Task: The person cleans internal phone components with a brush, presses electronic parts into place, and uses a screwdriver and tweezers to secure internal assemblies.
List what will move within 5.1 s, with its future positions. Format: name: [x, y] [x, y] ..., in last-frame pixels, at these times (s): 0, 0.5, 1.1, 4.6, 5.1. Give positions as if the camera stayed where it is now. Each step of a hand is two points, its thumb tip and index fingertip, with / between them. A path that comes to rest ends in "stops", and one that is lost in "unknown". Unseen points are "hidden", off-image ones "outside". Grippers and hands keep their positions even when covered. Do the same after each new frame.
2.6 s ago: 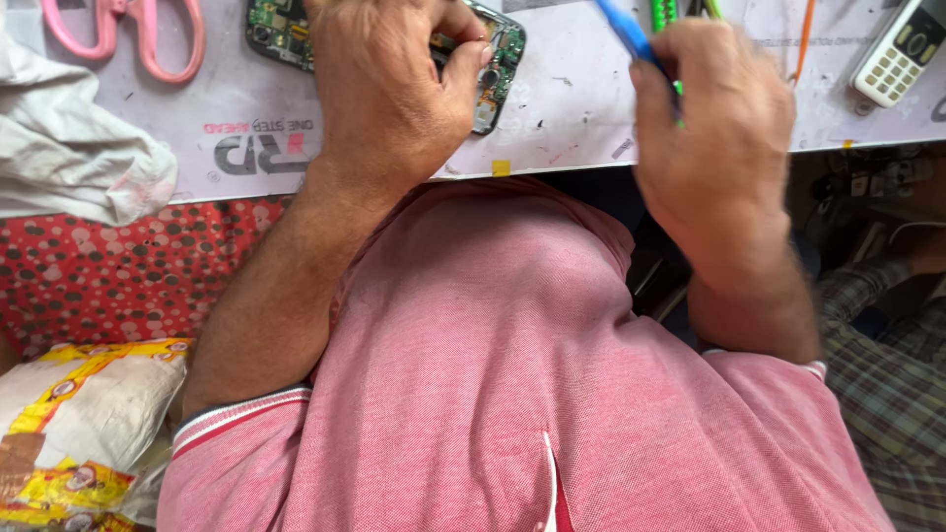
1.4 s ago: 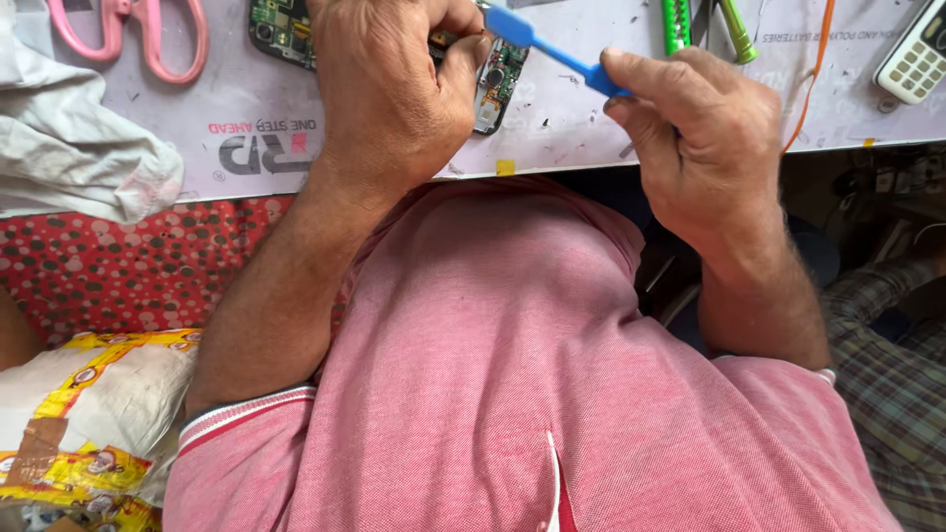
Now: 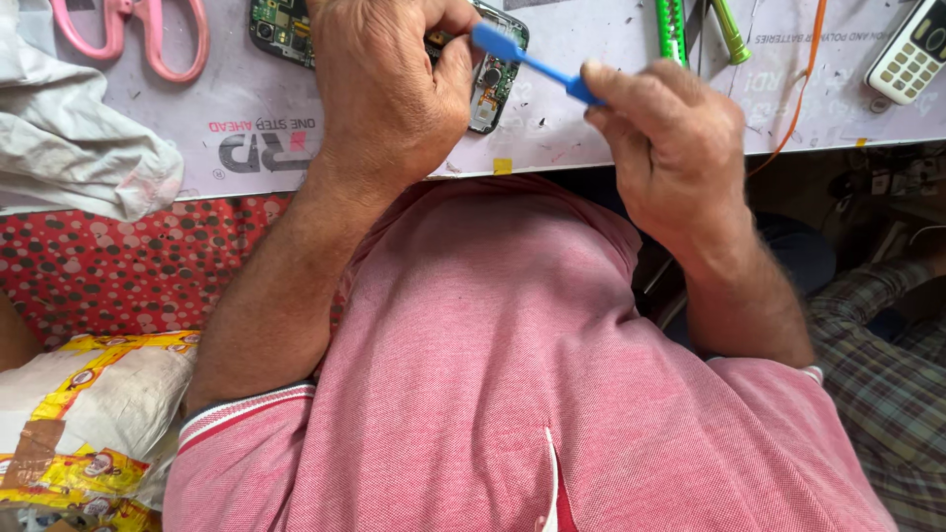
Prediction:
blue toothbrush: [585, 90] [600, 80] [586, 88] [618, 35] [610, 57]
right hand: [597, 103]/[600, 71] [601, 97]/[609, 60] [593, 106]/[595, 74] [689, 45]/[658, 34] [667, 60]/[634, 45]

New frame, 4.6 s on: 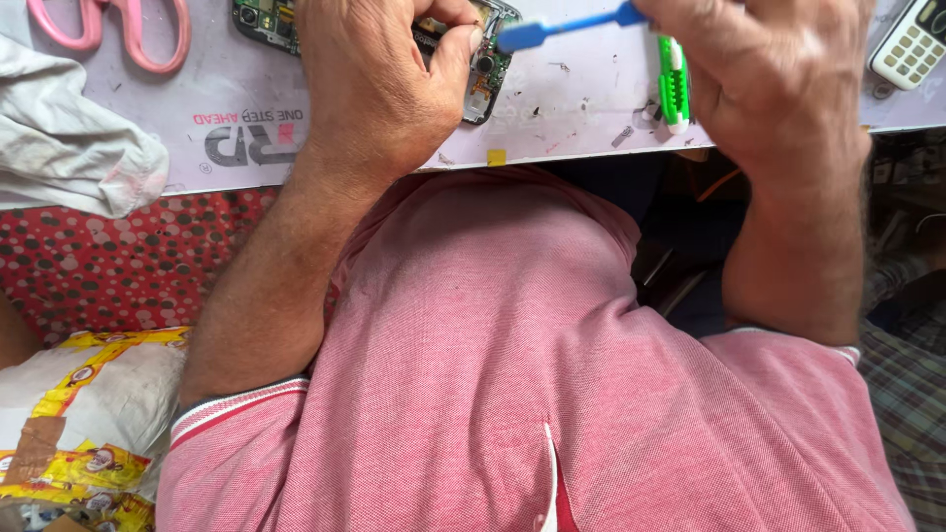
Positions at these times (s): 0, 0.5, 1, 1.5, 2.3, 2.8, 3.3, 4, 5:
blue toothbrush: [627, 15] [619, 38] [618, 33] [611, 32] [611, 35] [606, 36] [612, 36] [628, 27] [624, 44]
right hand: [703, 25]/[670, 13] [680, 41]/[645, 25] [670, 41]/[639, 24] [676, 40]/[644, 23] [676, 40]/[643, 23] [674, 38]/[641, 21] [674, 36]/[640, 24] [676, 37]/[642, 25] [669, 44]/[639, 32]

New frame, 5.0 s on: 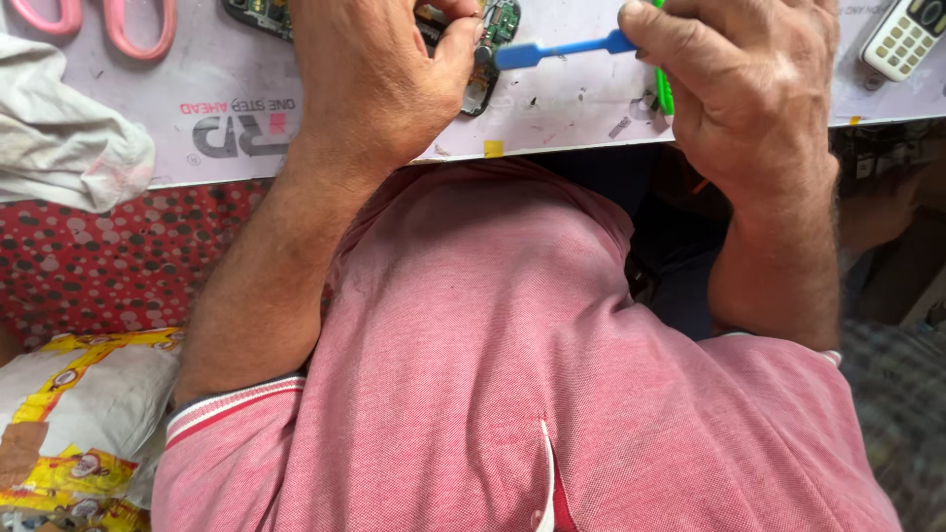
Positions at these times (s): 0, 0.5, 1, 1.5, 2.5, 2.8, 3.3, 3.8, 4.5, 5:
blue toothbrush: [619, 41] [608, 47] [630, 7] [634, 15] [621, 22] [626, 13] [634, 21] [618, 34] [605, 51] [602, 39]
left hand: [471, 22]/[453, 13] [468, 23]/[454, 14] [462, 39]/[454, 32] [465, 38]/[457, 35] [470, 35]/[465, 30] [467, 40]/[458, 31] [467, 40]/[456, 33] [469, 33]/[457, 31] [475, 19]/[457, 10] [468, 37]/[459, 31]
right hand: [663, 42]/[634, 29] [663, 39]/[634, 27] [680, 20]/[650, 7] [670, 28]/[644, 12] [669, 35]/[649, 15] [667, 29]/[650, 11] [673, 26]/[650, 3] [671, 47]/[645, 27] [659, 62]/[640, 35] [663, 62]/[647, 32]

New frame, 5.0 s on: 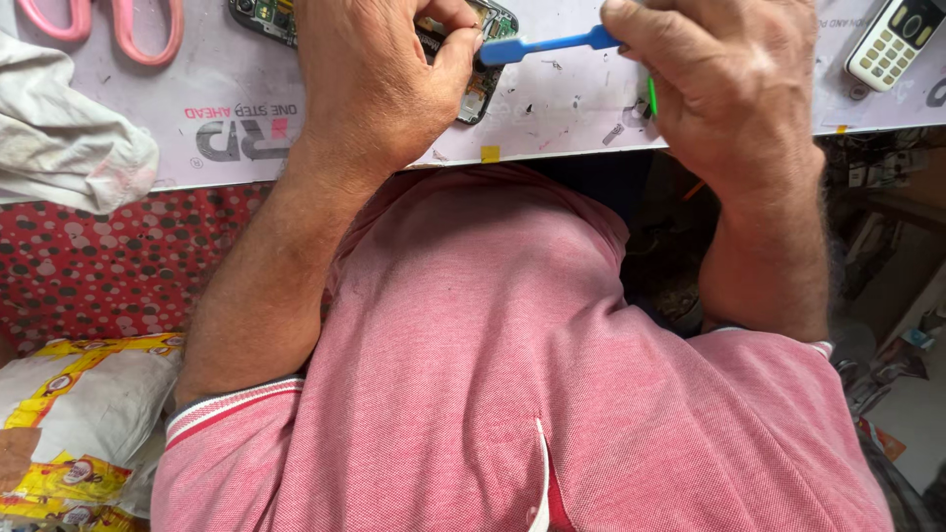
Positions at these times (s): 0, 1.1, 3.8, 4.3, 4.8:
blue toothbrush: [602, 37] [608, 48] hidden [603, 70] [623, 34]
right hand: [662, 59]/[646, 30] [647, 81]/[633, 49] unknown

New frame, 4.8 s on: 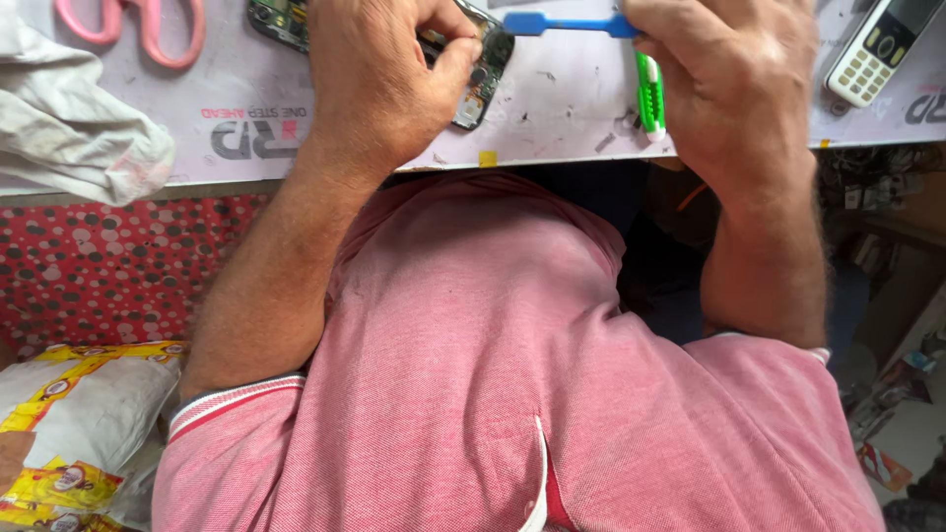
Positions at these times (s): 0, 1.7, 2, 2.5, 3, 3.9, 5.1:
blue toothbrush: [621, 25] [851, 16] stops
left hand: [469, 46]/[465, 45] [476, 36]/[481, 4] [484, 37]/outside [496, 54]/[536, 17] [501, 68]/[528, 52] [521, 28]/[535, 6] [552, 35]/[542, 8]
right hand: [648, 50]/[642, 30] [608, 66]/[603, 49] [604, 66]/[599, 39] [587, 79]/[576, 39] [581, 83]/[569, 40] [577, 91]/[556, 36] [572, 91]/[582, 55]

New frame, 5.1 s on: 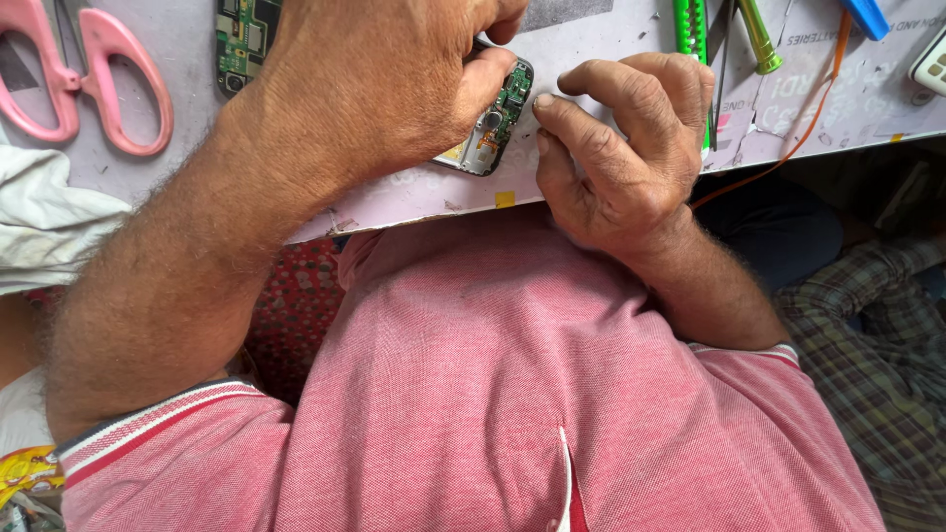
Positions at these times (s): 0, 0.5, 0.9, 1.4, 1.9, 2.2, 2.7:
right hand: [536, 129]/[542, 98] [509, 176]/[535, 116] [499, 179]/[514, 112] [500, 184]/[518, 107] [505, 191]/[525, 115] stops

